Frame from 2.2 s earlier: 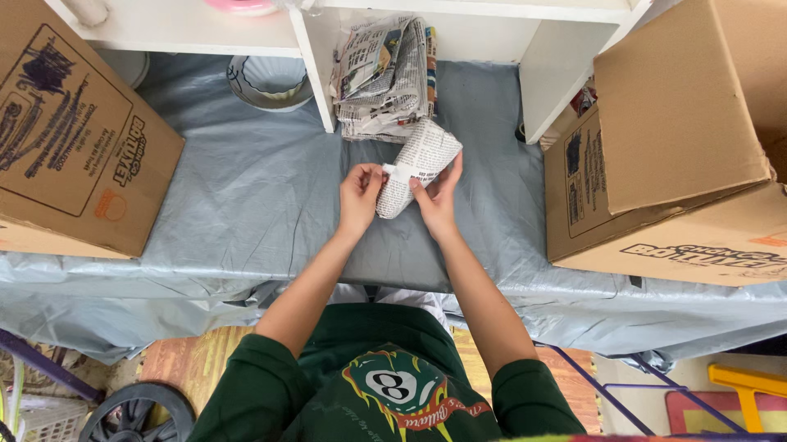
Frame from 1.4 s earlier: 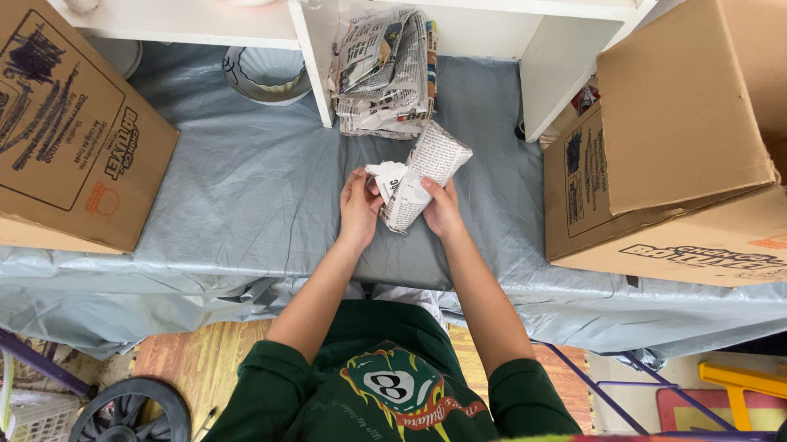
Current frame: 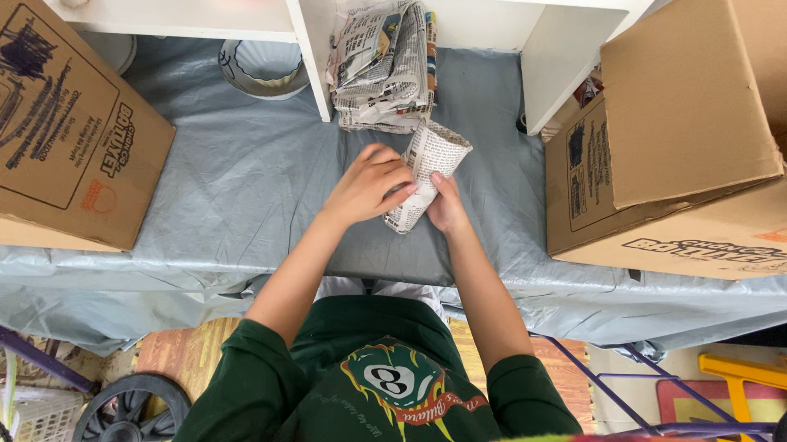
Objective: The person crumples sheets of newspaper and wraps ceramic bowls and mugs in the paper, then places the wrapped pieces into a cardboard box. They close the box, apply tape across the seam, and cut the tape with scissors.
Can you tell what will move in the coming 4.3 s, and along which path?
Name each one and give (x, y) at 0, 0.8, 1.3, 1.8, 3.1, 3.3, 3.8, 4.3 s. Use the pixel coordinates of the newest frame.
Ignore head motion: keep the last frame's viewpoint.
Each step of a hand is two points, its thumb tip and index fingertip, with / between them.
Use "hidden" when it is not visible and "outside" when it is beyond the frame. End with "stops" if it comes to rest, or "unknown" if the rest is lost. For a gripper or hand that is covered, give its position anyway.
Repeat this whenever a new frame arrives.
newspaper sheet: (429, 173) (414, 173) (409, 184) (386, 200) (403, 156) (396, 155) (407, 125) (422, 130)
left hand: (414, 190)/(408, 182) (373, 180)/(366, 165) (370, 180)/(363, 171) (358, 207)/(358, 206) (365, 168)/(343, 145) (376, 158)/(369, 157) (410, 169)/(388, 131) (410, 157)/(409, 142)
right hand: (435, 175)/(426, 158) (433, 172)/(426, 158) (410, 202)/(427, 161) (378, 229)/(377, 176) (408, 195)/(433, 158) (411, 191)/(425, 152) (418, 180)/(427, 148) (424, 170)/(446, 140)

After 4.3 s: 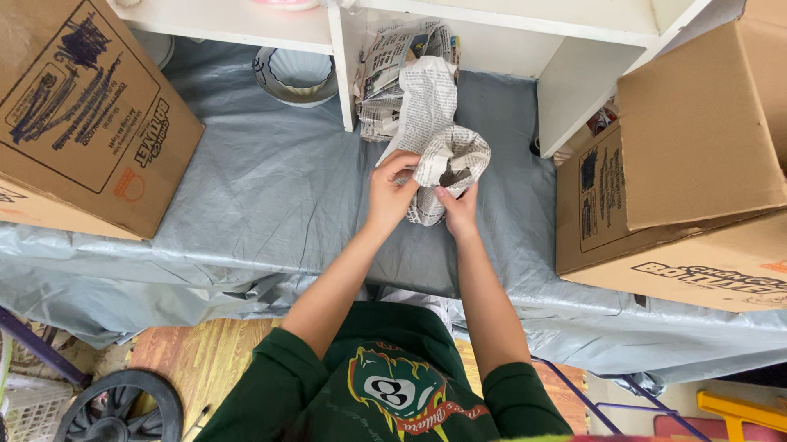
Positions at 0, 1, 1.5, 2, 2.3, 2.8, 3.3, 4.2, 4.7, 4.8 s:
newspaper sheet: (437, 145) (466, 160) (461, 162) (462, 163) (461, 167) (465, 168) (461, 171) (459, 173) (445, 164) (438, 164)
left hand: (424, 170)/(424, 155) (419, 194)/(408, 177) (415, 196)/(413, 180) (424, 205)/(423, 186) (411, 203)/(417, 186) (420, 210)/(421, 180) (422, 205)/(421, 186) (417, 202)/(421, 201) (399, 200)/(414, 201) (395, 200)/(411, 198)
right hand: (436, 184)/(458, 157) (487, 170)/(470, 152) (486, 172)/(467, 154) (483, 175)/(465, 158) (467, 177)/(462, 164) (484, 177)/(460, 164) (488, 175)/(462, 161) (490, 177)/(467, 164) (465, 179)/(455, 170) (471, 181)/(449, 171)

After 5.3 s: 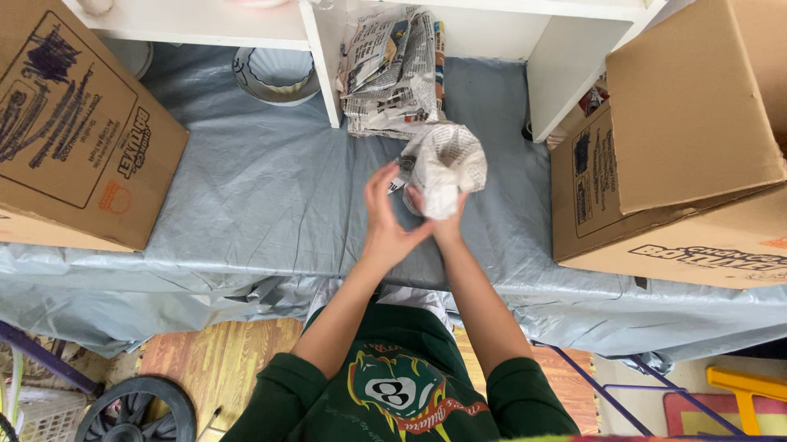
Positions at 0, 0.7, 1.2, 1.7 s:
newspaper sheet: (443, 166) (422, 168) (425, 166) (433, 165)
left hand: (429, 217)/(384, 171) (402, 163)/(398, 155) (373, 142)/(378, 143) (388, 152)/(404, 130)
right hand: (411, 190)/(451, 167) (434, 179)/(447, 166) (462, 155)/(470, 152) (470, 166)/(469, 135)

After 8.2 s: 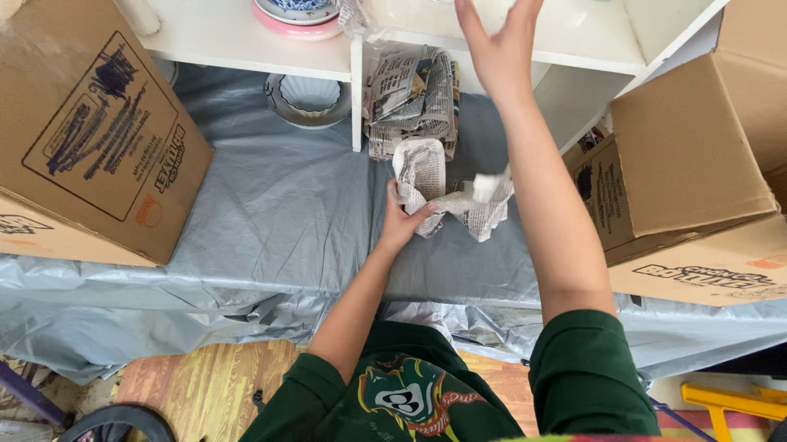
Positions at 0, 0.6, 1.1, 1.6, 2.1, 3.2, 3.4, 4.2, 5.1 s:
newspaper sheet: (440, 194) (456, 237) (434, 238) (434, 208) (425, 213) (421, 208) (419, 208) (419, 210) (412, 208)
left hand: (432, 202)/(409, 175) (428, 275)/(433, 242) (399, 223)/(380, 196) (383, 221)/(383, 202) (379, 208)/(372, 204) (397, 223)/(391, 198) (407, 255)/(406, 232) (407, 241)/(400, 229) (405, 253)/(393, 201)
right hand: (459, 5)/outside (474, 261)/(479, 238) (441, 294)/(441, 266) (414, 249)/(401, 216) (402, 253)/(412, 211) (454, 252)/(462, 211) (462, 256)/(460, 220) (459, 216)/(471, 187) (409, 296)/(415, 237)

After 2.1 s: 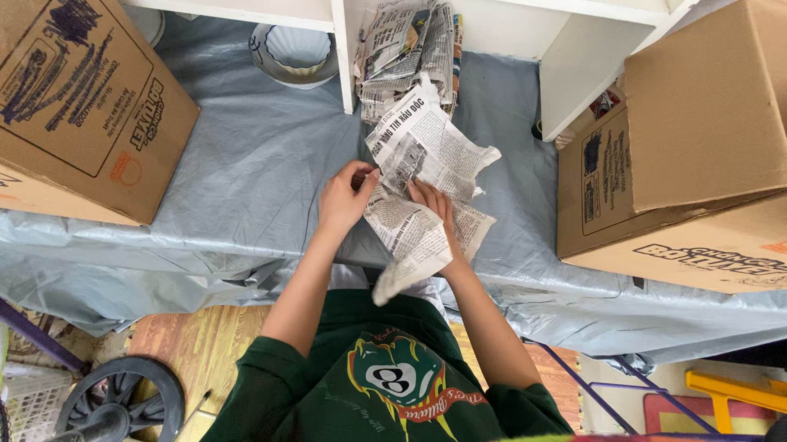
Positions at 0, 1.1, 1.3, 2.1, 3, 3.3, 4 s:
newspaper sheet: (424, 184) (419, 178) (417, 179) (419, 181) (410, 178) (406, 180) (412, 170)
left hand: (376, 177)/(370, 173) (392, 193)/(385, 167) (402, 227)/(402, 203) (404, 213)/(397, 200) (402, 225)/(391, 170) (385, 251)/(389, 212) (397, 168)/(378, 147)
right hand: (399, 225)/(410, 181) (452, 226)/(463, 183) (460, 231)/(459, 192) (462, 189)/(475, 159) (403, 268)/(411, 209) (418, 240)/(424, 198) (441, 182)/(466, 167)

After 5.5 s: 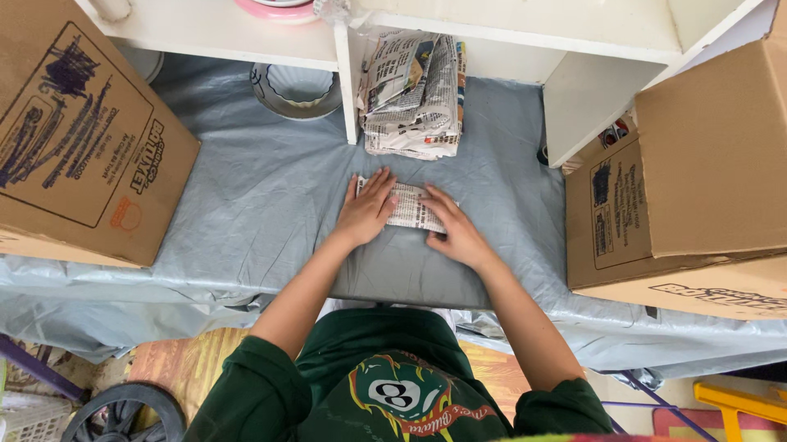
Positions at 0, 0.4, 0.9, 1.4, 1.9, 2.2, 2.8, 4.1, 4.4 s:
newspaper sheet: (409, 206) (468, 108) (413, 81) (391, 76) (391, 69) stops
open cardboard box: (689, 190) (689, 190) (689, 190) (689, 190) (689, 190) outside (756, 319) outside outside
newspaper-wrapped dish: hidden hidden hidden hidden hidden hidden (592, 190) (700, 207) outside
left hand: (395, 199)/(394, 176) (372, 128)/(377, 105) (415, 158)/(404, 137) (385, 145)/(372, 127) (586, 198)/(608, 166) (749, 266)/(714, 239) (614, 419)/(584, 378) (695, 350)/(670, 315) (760, 231)/(730, 207)
right hand: (429, 234)/(421, 200) (496, 160)/(509, 133) (386, 105)/(382, 64) (390, 156)/(394, 98) outside (779, 225)/outside (667, 263)/(687, 196) (709, 184)/(719, 135) outside

